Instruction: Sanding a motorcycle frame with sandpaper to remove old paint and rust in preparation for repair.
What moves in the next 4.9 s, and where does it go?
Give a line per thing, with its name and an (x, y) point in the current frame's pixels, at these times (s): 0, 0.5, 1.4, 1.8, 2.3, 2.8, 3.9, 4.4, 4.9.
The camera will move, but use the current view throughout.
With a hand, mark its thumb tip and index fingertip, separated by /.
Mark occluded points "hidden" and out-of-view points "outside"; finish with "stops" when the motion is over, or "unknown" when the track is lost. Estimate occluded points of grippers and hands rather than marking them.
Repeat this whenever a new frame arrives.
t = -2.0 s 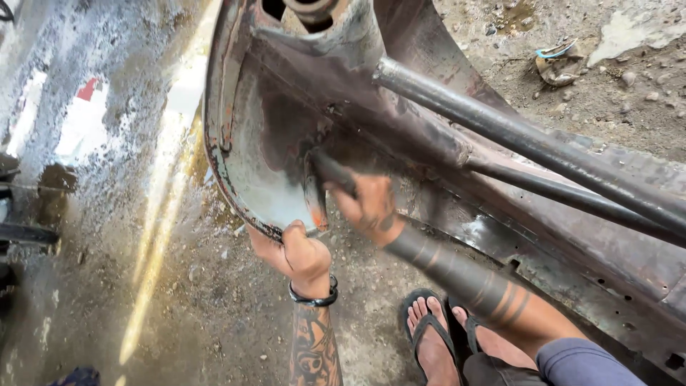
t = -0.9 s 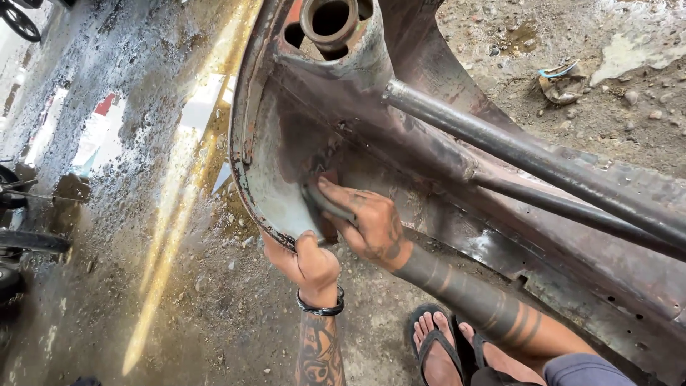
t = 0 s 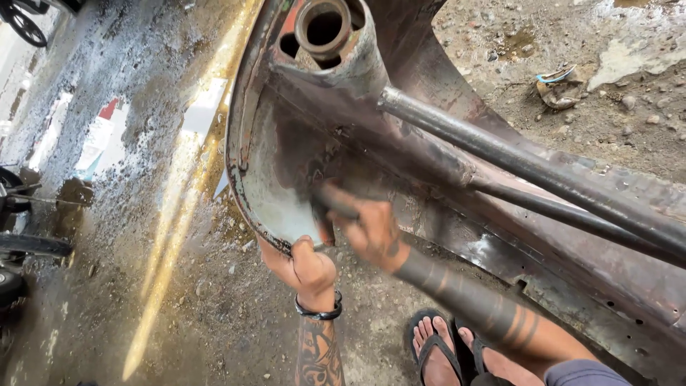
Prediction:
folded maroon sandpaper pad: (336, 200) (337, 198) (364, 189) (365, 192) (362, 188) (365, 191) (365, 190) (372, 184) (368, 191)
left hand: (309, 235)/(269, 204) (299, 244)/(269, 226) (297, 249)/(277, 239) (296, 249)/(272, 241) (301, 252)/(270, 237) (299, 252)/(258, 235) (303, 238)/(264, 219) (299, 236)/(264, 222) (297, 242)/(256, 232)
right hand: (327, 213)/(322, 197) (335, 209)/(326, 200) (362, 204)/(363, 193) (368, 207)/(360, 185) (362, 198)/(359, 182) (359, 201)/(359, 185) (366, 202)/(365, 189) (371, 191)/(367, 186) (371, 200)/(365, 186)

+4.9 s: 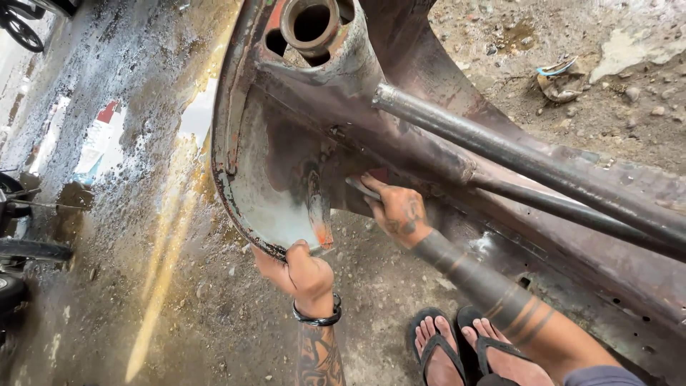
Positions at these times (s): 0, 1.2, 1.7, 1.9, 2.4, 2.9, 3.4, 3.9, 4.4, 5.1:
folded maroon sandpaper pad: (367, 187) (322, 198) (338, 185) (337, 196) (413, 255) (428, 273) (433, 277) (419, 281) (427, 290) (413, 295)
left hand: (295, 240)/(252, 231) (292, 247)/(292, 241) (300, 253)/(293, 239) (295, 247)/(300, 246) (357, 298)/(343, 282) (418, 300)/(406, 277) (423, 302)/(423, 282) (419, 295)/(416, 269) (415, 292)/(426, 281) (401, 292)/(406, 268)
right hand: (370, 196)/(363, 182) (315, 210)/(309, 189) (335, 198)/(341, 208) (346, 196)/(333, 188) (429, 250)/(416, 239) (451, 275)/(437, 255) (439, 289)/(435, 260) (439, 289)/(440, 274) (454, 285)/(438, 270) (432, 298)/(427, 266)

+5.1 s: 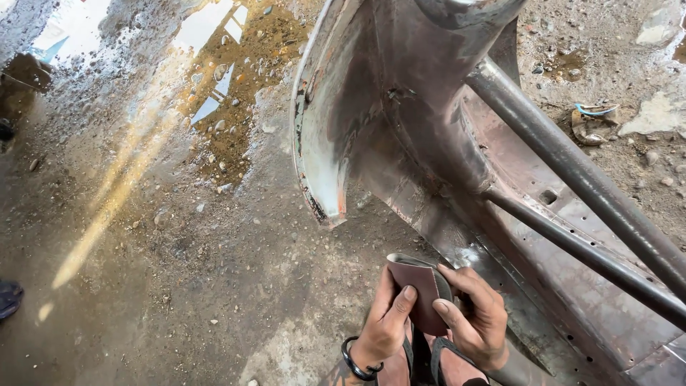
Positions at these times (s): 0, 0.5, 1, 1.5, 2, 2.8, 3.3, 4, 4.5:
folded maroon sandpaper pad: (419, 292) (419, 289) (415, 287) (421, 288) (429, 277) (427, 204) (381, 165) (437, 236) (451, 266)
left hand: (409, 286)/(415, 262) (409, 288)/(415, 266) (408, 290)/(408, 266) (410, 288)/(413, 269) (416, 286)/(409, 263) (321, 265)/(325, 259) (370, 108)/outside (375, 254)/(371, 236) (430, 277)/(422, 261)
right hand: (439, 301)/(442, 268) (444, 302)/(430, 252) (420, 284)/(413, 254) (425, 285)/(414, 269) (427, 276)/(412, 252) (420, 209)/(420, 196) (381, 172)/(381, 149) (425, 244)/(427, 211) (461, 271)/(443, 244)

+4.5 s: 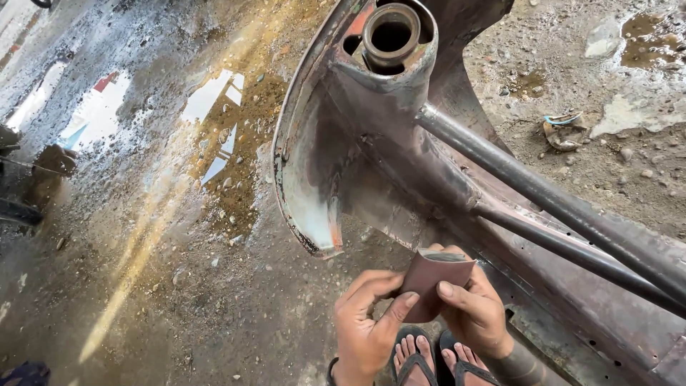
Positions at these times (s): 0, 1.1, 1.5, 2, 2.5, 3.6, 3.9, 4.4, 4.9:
folded maroon sandpaper pad: (435, 283) (411, 278) (415, 269) (415, 275) (412, 271) (367, 190) (383, 197) (389, 199) (370, 191)
left hand: (414, 294)/(409, 282) (391, 284)/(387, 265) (399, 276)/(393, 265) (399, 280)/(395, 272) (398, 274)/(393, 270) (438, 355)/(433, 347) (444, 368)/(433, 349) unknown
right hand: (445, 286)/(429, 264) (449, 277)/(415, 264) (423, 283)/(412, 259) (423, 283)/(410, 256) (412, 272)/(409, 252) (365, 198)/(373, 183) (381, 207)/(390, 202) (390, 212)/(400, 206) (373, 205)/(383, 200)

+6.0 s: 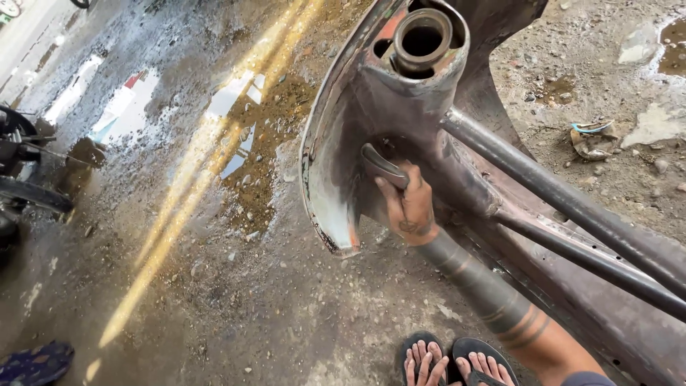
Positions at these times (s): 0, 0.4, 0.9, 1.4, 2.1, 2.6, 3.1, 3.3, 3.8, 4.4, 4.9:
folded maroon sandpaper pad: (384, 168) (403, 210) (411, 204) (391, 205) (366, 208) (383, 195) (378, 187) (370, 208) (389, 172) (372, 216) (381, 180)
left hand: (461, 370)/(449, 351) (460, 377)/(455, 356) (463, 370)/(451, 351) (463, 374)/(463, 361) (464, 375)/(459, 357) (465, 381)/(462, 365) (464, 383)/(467, 375) (462, 372)/(452, 354) outside/(466, 373) (459, 376)/(457, 363) outside/(460, 372)
right hand: (382, 181)/(397, 169) (405, 216)/(411, 213) (410, 211)/(414, 209) (402, 208)/(400, 202) (378, 210)/(369, 197) (378, 201)/(376, 192) (393, 199)/(378, 182) (390, 204)/(373, 193) (393, 184)/(391, 187) (376, 208)/(379, 212) (381, 193)/(381, 203)

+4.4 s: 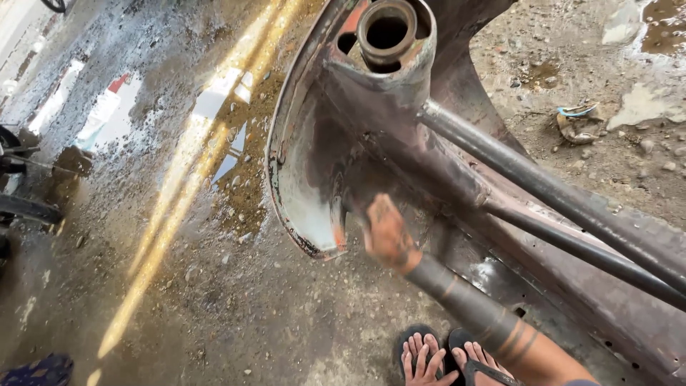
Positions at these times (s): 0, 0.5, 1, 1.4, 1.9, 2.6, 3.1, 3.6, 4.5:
folded maroon sandpaper pad: (362, 218) (369, 180) (349, 220) (356, 211) (373, 172) (372, 169) (350, 218) (372, 169) (383, 215)
left hand: (460, 373)/(458, 360) outside/(462, 368) (460, 375)/(463, 367) (460, 373)/(462, 362) outside/(463, 367) outside/(464, 364) (460, 383)/(463, 368) outside/(462, 363) (451, 374)/(457, 362)
right hand: (366, 209)/(370, 214) (369, 194)/(371, 205) (358, 219)/(362, 219) (359, 205)/(371, 217) (373, 190)/(378, 189) (373, 189)/(376, 180) (353, 221)/(354, 213) (372, 190)/(372, 187) (379, 226)/(374, 206)

